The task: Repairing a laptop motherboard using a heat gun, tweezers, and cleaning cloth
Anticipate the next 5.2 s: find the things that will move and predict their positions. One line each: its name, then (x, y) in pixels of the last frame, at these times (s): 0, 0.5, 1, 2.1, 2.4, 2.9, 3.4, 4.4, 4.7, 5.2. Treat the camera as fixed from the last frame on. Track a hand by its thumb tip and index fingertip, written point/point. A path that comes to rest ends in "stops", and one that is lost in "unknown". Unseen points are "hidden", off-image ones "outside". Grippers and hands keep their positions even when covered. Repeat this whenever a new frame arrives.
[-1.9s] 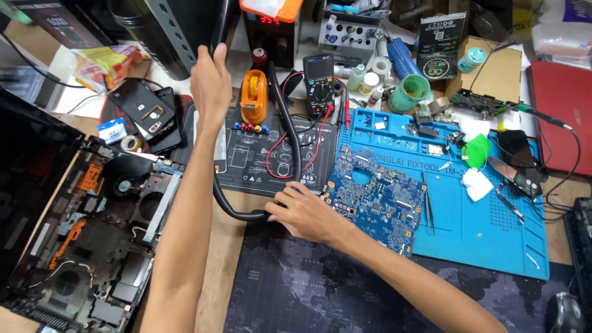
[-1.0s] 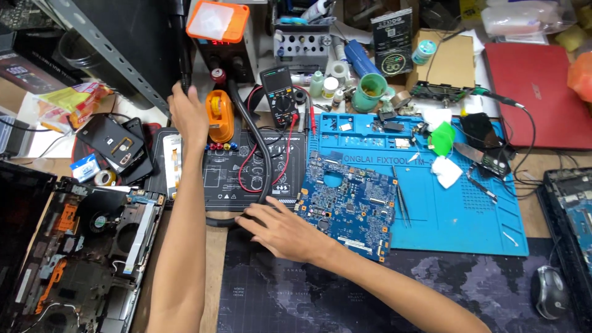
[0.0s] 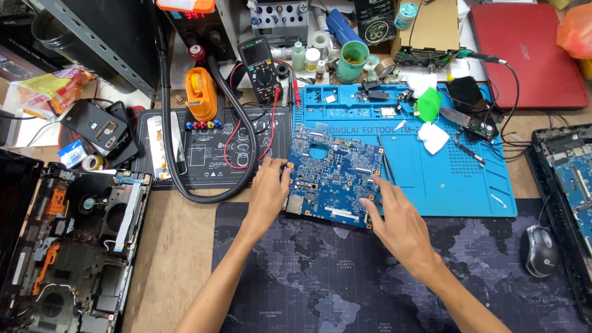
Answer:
white cleaning cloth: (432, 137) (432, 137) (432, 137) (408, 150) (385, 151) (378, 142) (373, 134) (372, 137) (368, 135) (367, 134)
left hand: (289, 168)/(287, 164) (290, 166)/(284, 175) (304, 148)/(293, 153) (381, 150)/(375, 152) (386, 159)/(384, 149) (371, 143)/(371, 135) (374, 138)/(371, 137) (374, 137)/(375, 140) (377, 135)/(371, 136) (365, 134)/(361, 132)
right hand: (364, 200)/(373, 177) (370, 195)/(374, 174) (382, 175)/(383, 163) (415, 146)/(416, 145) (398, 148)/(391, 141) (381, 141)/(379, 133) (385, 141)/(382, 130) (384, 144)/(381, 141) (381, 153)/(377, 151) (452, 146)/(445, 145)

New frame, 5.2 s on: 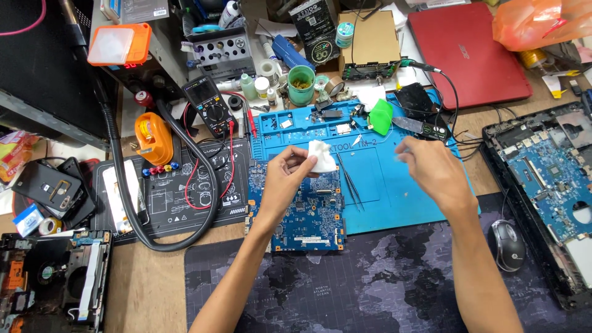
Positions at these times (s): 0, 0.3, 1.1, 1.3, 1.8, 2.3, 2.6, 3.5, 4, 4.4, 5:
white cleaning cloth: (321, 157) (325, 156) (327, 165) (328, 166) (331, 166) (328, 164) (326, 157) (316, 175) (303, 157) (310, 163) (305, 165)
left hand: (317, 159)/(314, 157) (318, 164)/(316, 153) (319, 165)/(324, 156) (311, 164)/(321, 160) (322, 168)/(324, 161) (322, 166)/(320, 154) (257, 154)/(259, 152) (228, 159)/(247, 159) stops
right hand: (405, 157)/(399, 155) (372, 151)/(369, 143) (341, 163)/(334, 153) (346, 162)/(335, 159) (336, 164)/(332, 148) (327, 171)/(323, 157) (332, 164)/(323, 153) (330, 175)/(324, 177) (310, 163)/(304, 159) (315, 160)/(305, 149) (312, 173)/(306, 170)

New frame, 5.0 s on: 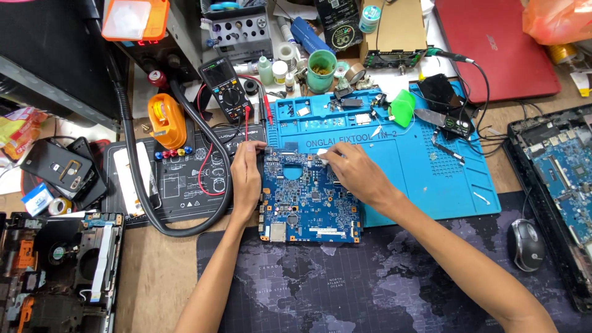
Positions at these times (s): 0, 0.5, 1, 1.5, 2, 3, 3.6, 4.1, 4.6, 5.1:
large dark blue motherboard: (311, 196) (309, 196) (310, 196) (310, 196) (311, 195) (304, 187) (195, 202) (87, 269) (83, 271) (75, 269)
white cleaning cloth: (323, 154) (328, 158) (326, 160) (337, 165) (381, 139) stops
left hand: (248, 145)/(268, 147) (248, 145)/(267, 146) (249, 145)/(268, 147) (252, 147)/(268, 149) (265, 165)/(267, 158) (264, 192)/(257, 166) (143, 237)/(131, 211) (38, 319)/(18, 307) (44, 308)/(28, 304) (70, 277)/(41, 276)
right hand: (331, 162)/(324, 159) (336, 166)/(330, 164) (333, 166)/(330, 165) (343, 166)/(337, 164) (387, 185)/(365, 160) (348, 190)/(344, 169) (219, 195)/(209, 177) (71, 241)/(54, 234) (65, 246)/(53, 233) (83, 242)/(69, 230)

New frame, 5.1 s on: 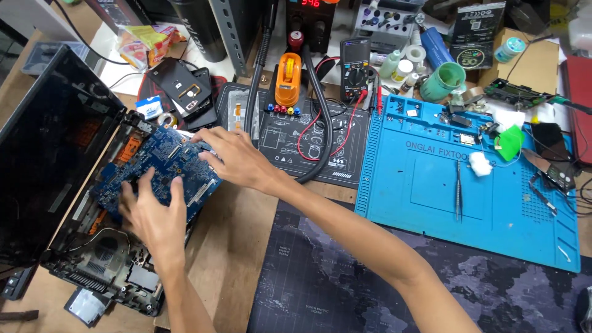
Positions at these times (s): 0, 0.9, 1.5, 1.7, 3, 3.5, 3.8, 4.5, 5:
teal motherboard with round cutout: outside outside outside outside outside outside (517, 201) (385, 168) (392, 178)
metal tweezers: (458, 190) (458, 190) (458, 190) (458, 190) (458, 190) (458, 190) (458, 190) (458, 190) (476, 203)
left hand: (177, 182)/(153, 171) (339, 161)/(329, 140) (501, 197)/(504, 179) (545, 209)/(547, 193) outside (584, 190)/(581, 194) (504, 169)/(505, 177) (347, 154)/(350, 153) (353, 163)/(356, 162)
right hand: (201, 155)/(192, 141) (393, 159)/(389, 149) (518, 203)/(519, 193) (556, 217)/(559, 204) outside (560, 234)/outside (490, 223)/(523, 160) (460, 194)/(469, 178) (471, 201)/(473, 189)

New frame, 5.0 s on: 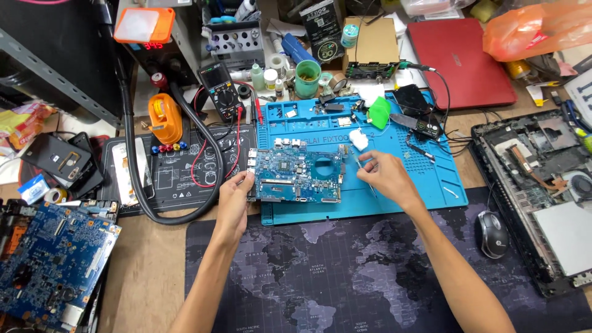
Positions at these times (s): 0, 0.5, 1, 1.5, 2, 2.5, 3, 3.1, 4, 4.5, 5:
metal tweezers: (364, 173) (375, 158) (380, 139) (377, 140) (376, 139) (376, 142) (376, 141) (375, 141) (370, 136) (330, 54) (314, 50)
left hand: (250, 174)/(254, 172) (259, 174)/(254, 167) (263, 181)/(254, 172) (268, 150)/(267, 141) (264, 135)/(268, 136) (271, 142)/(271, 145) (262, 140)/(260, 147) (263, 138)/(260, 145) (258, 115)/(259, 124) stops
right hand: (358, 173)/(359, 162) (373, 157)/(374, 147) (376, 142)/(377, 136) (376, 141)/(377, 136) (373, 142)/(376, 136) (373, 143)/(376, 139) (374, 142)/(377, 137) (374, 143)/(376, 137) (366, 139)/(370, 133) (327, 59)/(325, 52) (316, 56)/(312, 52)

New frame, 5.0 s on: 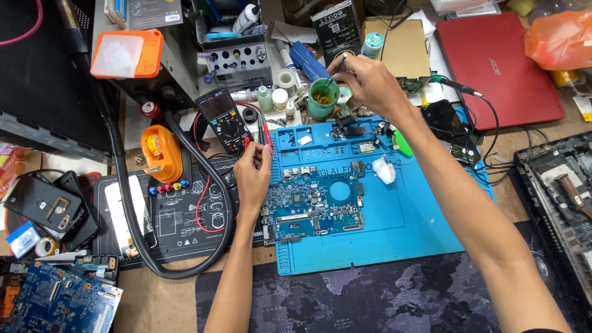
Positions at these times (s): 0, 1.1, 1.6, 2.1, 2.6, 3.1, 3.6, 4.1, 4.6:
metal tweezers: (336, 70) (398, 152) (398, 228) (387, 225) (382, 227) stops
right hand: (337, 76)/(333, 71) (382, 155)/(381, 150) (393, 226)/(404, 232) (391, 234)/(404, 240) (384, 230)/(374, 218) stops

